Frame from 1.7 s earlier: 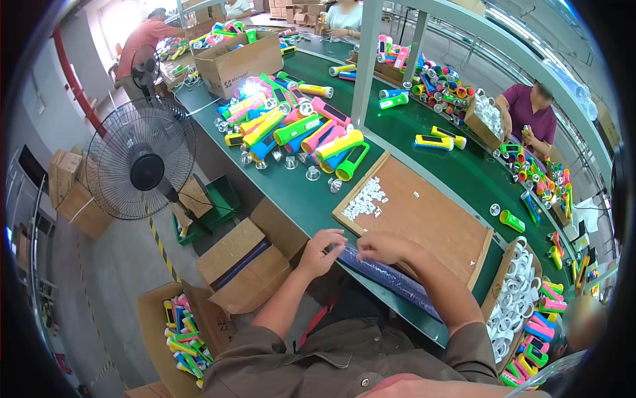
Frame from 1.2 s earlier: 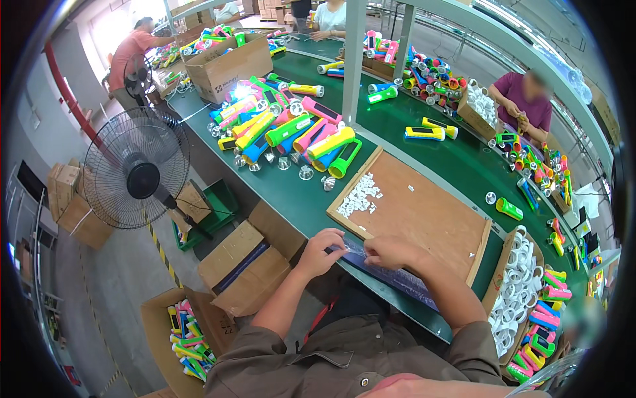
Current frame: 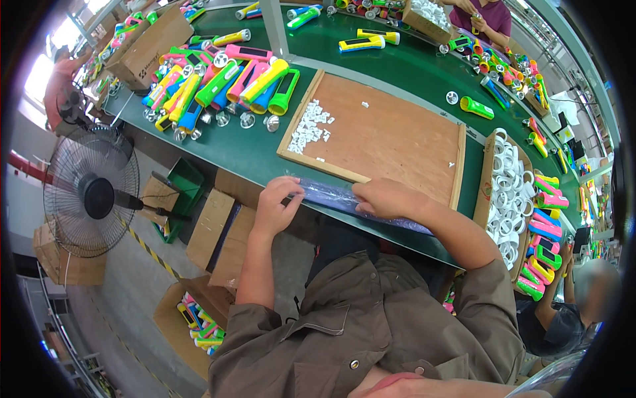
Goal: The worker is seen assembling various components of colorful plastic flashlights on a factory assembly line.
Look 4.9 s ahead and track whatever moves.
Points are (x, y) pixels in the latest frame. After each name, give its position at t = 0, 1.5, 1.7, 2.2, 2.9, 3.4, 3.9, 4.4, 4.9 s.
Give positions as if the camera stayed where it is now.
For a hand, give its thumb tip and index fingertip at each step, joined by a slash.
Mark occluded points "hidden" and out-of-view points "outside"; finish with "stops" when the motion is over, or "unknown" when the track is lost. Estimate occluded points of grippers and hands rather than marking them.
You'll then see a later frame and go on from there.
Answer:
long bluish stack of clear lenses: (360, 204) (378, 219) stops
clear plastic wrapping film: (358, 203) (370, 220) stops
shallow wooden tray: (376, 137) (387, 140) (389, 140) (388, 138) (391, 137) (389, 137) (384, 142) stops
left hand: (299, 194)/(298, 190) (353, 173)/(364, 169) (353, 172)/(364, 167) (351, 169)/(365, 164) (351, 170)/(366, 164) (351, 171)/(366, 165) (348, 175)/(363, 168) (347, 180)/(360, 174) (348, 180)/(360, 174)
right hand: (360, 211)/(365, 201) (381, 222)/(379, 218) (381, 223)/(380, 220) (381, 225)/(380, 223) stops

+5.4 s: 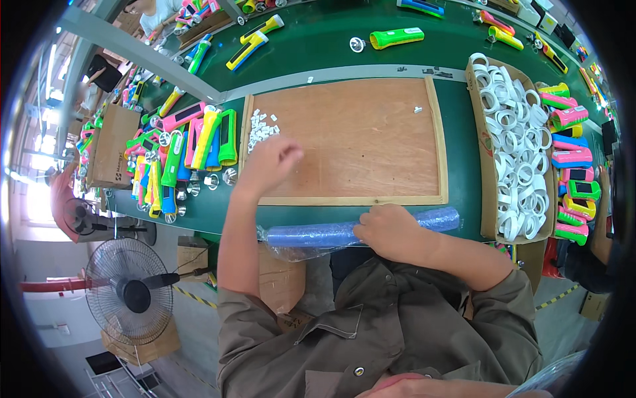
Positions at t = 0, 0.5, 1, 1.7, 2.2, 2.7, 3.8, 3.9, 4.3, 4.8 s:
long bluish stack of clear lenses: (362, 232) (361, 235) (353, 235) (358, 234) (358, 231) (358, 226) (355, 217) (352, 221) (353, 232) (342, 222)
clear plastic wrapping film: (355, 237) (356, 239) (349, 239) (354, 239) (355, 232) (358, 226) (355, 217) (352, 221) (353, 232) (342, 222)
green flashlight with yellow rim: (396, 38) (396, 38) (396, 38) (396, 38) (396, 38) (396, 38) (396, 38) (396, 38) (350, 42) (182, 119)
small white plastic piece: (310, 80) (285, 82) hidden hidden hidden hidden hidden hidden hidden hidden
left hand: (299, 156)/(298, 148) (280, 86)/(282, 83) (262, 190)/(257, 195) (276, 170)/(273, 172) (321, 253)/(315, 239) (281, 242)/(277, 240) (282, 133)/(275, 133) (324, 84)/(317, 77) (338, 56)/(325, 41) (194, 138)/(176, 138)
right hand: (367, 238)/(365, 236) (365, 246)/(364, 242) (371, 241)/(371, 240) (369, 238)/(367, 238) (370, 234)/(369, 233) (374, 232)/(380, 230) (434, 220)/(436, 217) (431, 221)/(432, 217) (423, 239)/(423, 232) (423, 226)/(429, 218)

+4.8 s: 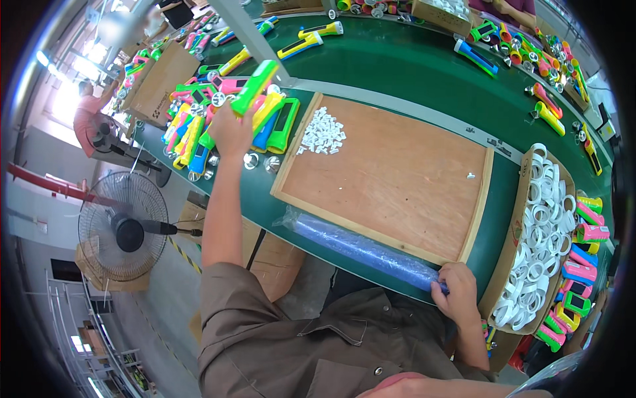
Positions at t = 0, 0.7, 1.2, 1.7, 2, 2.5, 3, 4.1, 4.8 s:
long bluish stack of clear lenses: (366, 251) (377, 257) (371, 265) (373, 261) (378, 263) (380, 262) (380, 262) (377, 255) (377, 248)
clear plastic wrapping film: (366, 251) (377, 257) (371, 265) (373, 261) (378, 263) (380, 262) (379, 264) (376, 257) (378, 252)
green flashlight with yellow rim: (254, 87) (248, 100) stops
left hand: (257, 108)/(238, 101) (403, 282)/(423, 260) (400, 287)/(403, 280) (400, 286)/(412, 274) (401, 284)/(417, 271) (403, 283)/(416, 268) (387, 278)/(390, 273) (315, 230)/(298, 219) (301, 231)/(296, 202)
right hand: (435, 285)/(443, 281) (430, 288)/(439, 281) (422, 313)/(425, 307) (427, 304)/(433, 299) (438, 298)/(445, 295) (445, 299)/(448, 301) (447, 302)/(448, 302) (448, 296)/(456, 295) (457, 285)/(466, 289)

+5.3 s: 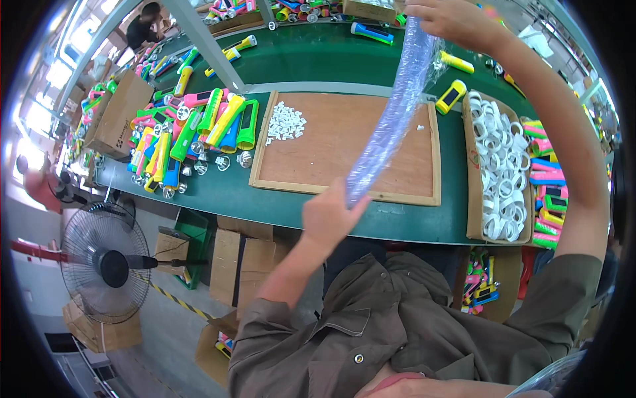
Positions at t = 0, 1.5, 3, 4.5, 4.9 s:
long bluish stack of clear lenses: (397, 111) (358, 173) (357, 176) stops
clear plastic wrapping film: (400, 111) (358, 169) (365, 152) (367, 136) (358, 135)
left hand: (368, 198)/(344, 185) (297, 155)/(297, 147) (268, 131)/(263, 128) (254, 120)/(249, 119) (253, 123)/(248, 121)
right hand: (438, 32)/(435, 29) (415, 185)/(418, 172) (449, 152)/(450, 153) (455, 126)/(456, 125) (455, 121)/(458, 120)

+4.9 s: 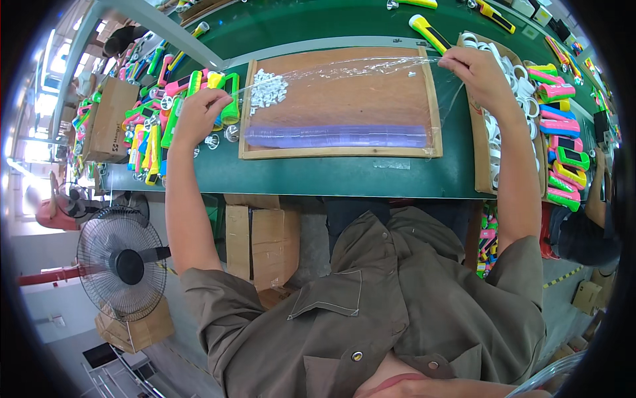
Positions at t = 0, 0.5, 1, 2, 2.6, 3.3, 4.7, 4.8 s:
clear plastic wrapping film: (336, 90) (335, 86) (347, 82) (333, 87) (336, 103) (326, 100) (307, 81) (313, 73)
left hand: (228, 99)/(224, 98) (224, 97)/(222, 96) (221, 97)/(217, 97) (217, 116)/(215, 117) (218, 130)/(216, 132) (208, 133)/(207, 134) (231, 147)/(229, 129) (228, 141)/(232, 128)
right hand: (443, 62)/(447, 61) (443, 54)/(447, 54) (445, 49)/(445, 46) (439, 45)/(441, 42) (448, 73)/(448, 67) (443, 67)/(442, 58) outside outside

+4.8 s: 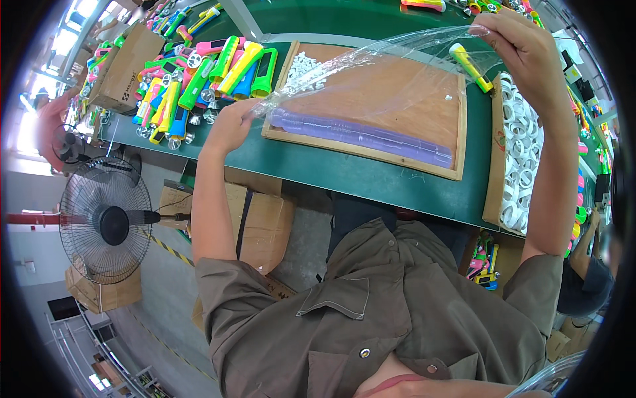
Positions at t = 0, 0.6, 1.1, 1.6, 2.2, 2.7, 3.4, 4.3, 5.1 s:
clear plastic wrapping film: (372, 70) (364, 59) (337, 80) (299, 69) (283, 96) (269, 109) (259, 112) stops
left hand: (253, 116)/(259, 103) (253, 120)/(258, 108) (277, 111)/(272, 108) (273, 106)/(276, 104) (266, 108)/(265, 103) (265, 112)/(263, 117) (269, 127)/(269, 114) (267, 119)/(265, 118) (258, 116)/(262, 118)
right hand: (480, 32)/(479, 22) outside (365, 63)/(370, 46) (333, 58)/(323, 46) (304, 86)/(292, 79) (288, 109)/(283, 101) (274, 104)/(272, 102) (270, 111)/(267, 98) (268, 119)/(269, 104)

